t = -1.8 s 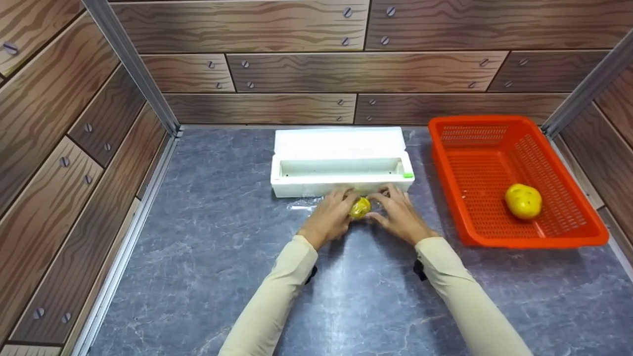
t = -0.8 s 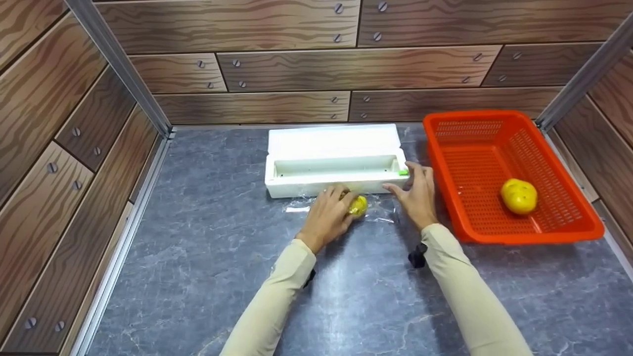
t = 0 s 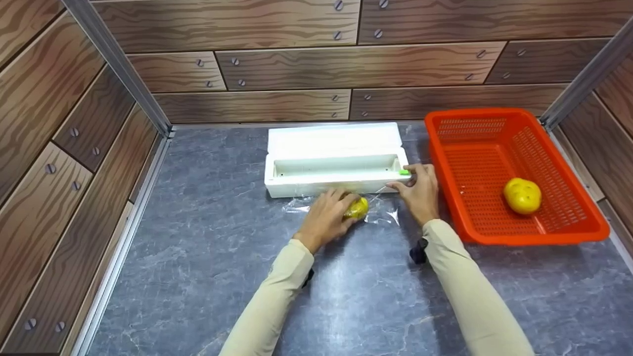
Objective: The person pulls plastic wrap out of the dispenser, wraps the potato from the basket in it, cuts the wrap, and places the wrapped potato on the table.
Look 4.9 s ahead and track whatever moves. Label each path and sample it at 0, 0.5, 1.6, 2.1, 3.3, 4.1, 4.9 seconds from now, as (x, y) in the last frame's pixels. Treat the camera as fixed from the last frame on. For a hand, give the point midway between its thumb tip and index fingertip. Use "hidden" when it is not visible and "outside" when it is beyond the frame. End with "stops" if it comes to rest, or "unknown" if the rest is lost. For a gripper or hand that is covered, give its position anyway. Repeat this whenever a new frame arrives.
left hand: (366, 212) (365, 220) (365, 206) (362, 209) (357, 206) (353, 202) (351, 201)
right hand: (403, 182) (403, 181) (403, 181) (403, 181) (364, 207) stops

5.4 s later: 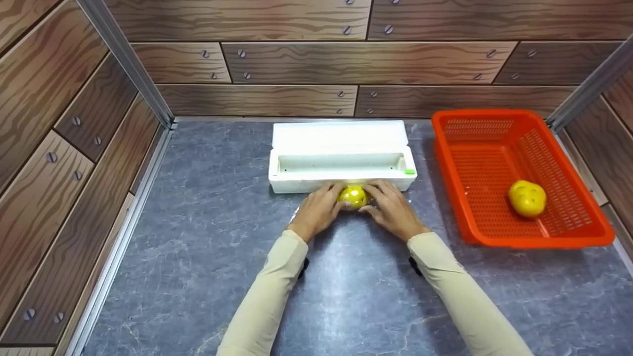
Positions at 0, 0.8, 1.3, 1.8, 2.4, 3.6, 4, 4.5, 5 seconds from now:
left hand: (355, 197) (356, 198) (357, 202) (356, 199) (365, 213) (368, 217) (377, 215) (400, 172) (420, 176)
right hand: (367, 201) (367, 202) (368, 202) (368, 200) (372, 208) (409, 177) (410, 177) (410, 178) (417, 179)

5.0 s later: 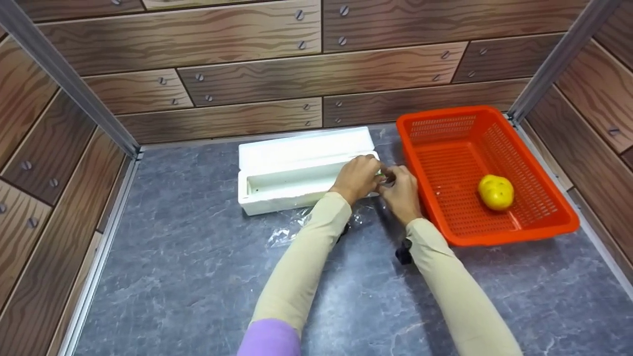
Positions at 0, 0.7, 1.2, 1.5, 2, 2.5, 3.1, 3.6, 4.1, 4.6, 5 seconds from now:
left hand: (390, 181) (390, 190) (388, 190) (387, 190) (373, 187) (353, 188) (327, 192) (318, 192) (292, 196) (275, 198) (263, 200)

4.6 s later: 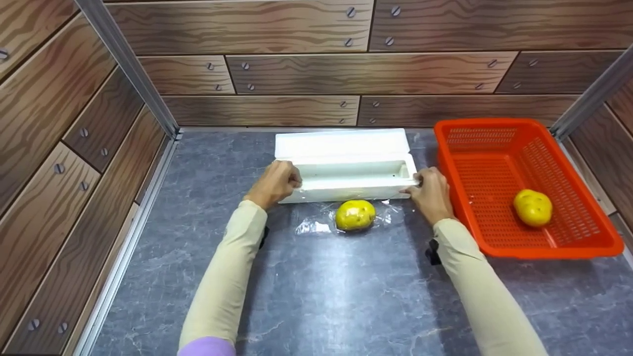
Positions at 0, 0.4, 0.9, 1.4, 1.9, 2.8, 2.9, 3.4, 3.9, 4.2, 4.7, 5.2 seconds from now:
yellow potato: (355, 216) (355, 216) (355, 216) (355, 216) (355, 214) (357, 216) (357, 217) (358, 222) (361, 231) (361, 237) (361, 240) (360, 242)
clear plastic wrap sheet: (348, 215) (348, 215) (348, 215) (348, 215) (349, 215) (350, 216) (350, 217) (353, 218) (355, 224) (352, 226) (354, 231) (352, 233)
left hand: (306, 190) (294, 190) (292, 189) (289, 190) (358, 217) (368, 218) (368, 219) (370, 223) (371, 231) (370, 237) (370, 248) (365, 251)
right hand: (415, 189) (415, 188) (414, 189) (416, 188) (416, 188) (391, 208) (379, 220) (373, 232) (377, 238) stops

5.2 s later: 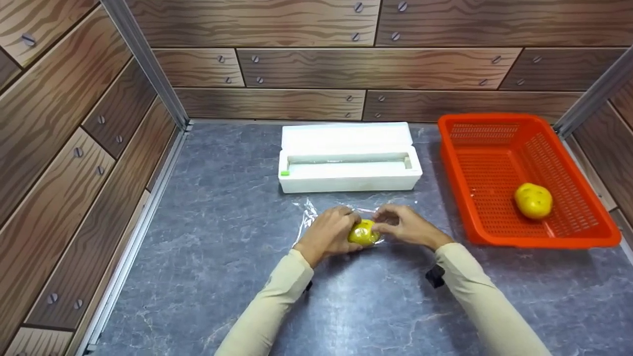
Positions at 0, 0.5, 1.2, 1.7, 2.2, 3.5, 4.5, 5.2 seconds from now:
left hand: (368, 239) (373, 244) (374, 241) (373, 230) (368, 229) (367, 225) (367, 232) (366, 238)
right hand: (379, 228) (390, 216) (378, 247) (377, 239) (377, 233) (372, 228) (372, 242) (384, 247)

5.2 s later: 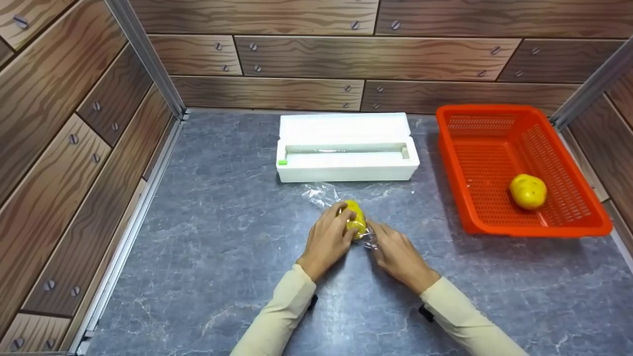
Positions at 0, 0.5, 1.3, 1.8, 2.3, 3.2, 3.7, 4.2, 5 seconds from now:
clear plastic wrap sheet: (345, 214) (346, 215) (348, 216) (351, 217) (351, 217) (352, 216) (357, 217) (360, 216) (369, 236)
right hand: (380, 236) (379, 243) (368, 227) (367, 231) (367, 229) (373, 226) (368, 219) (369, 225) (388, 237)

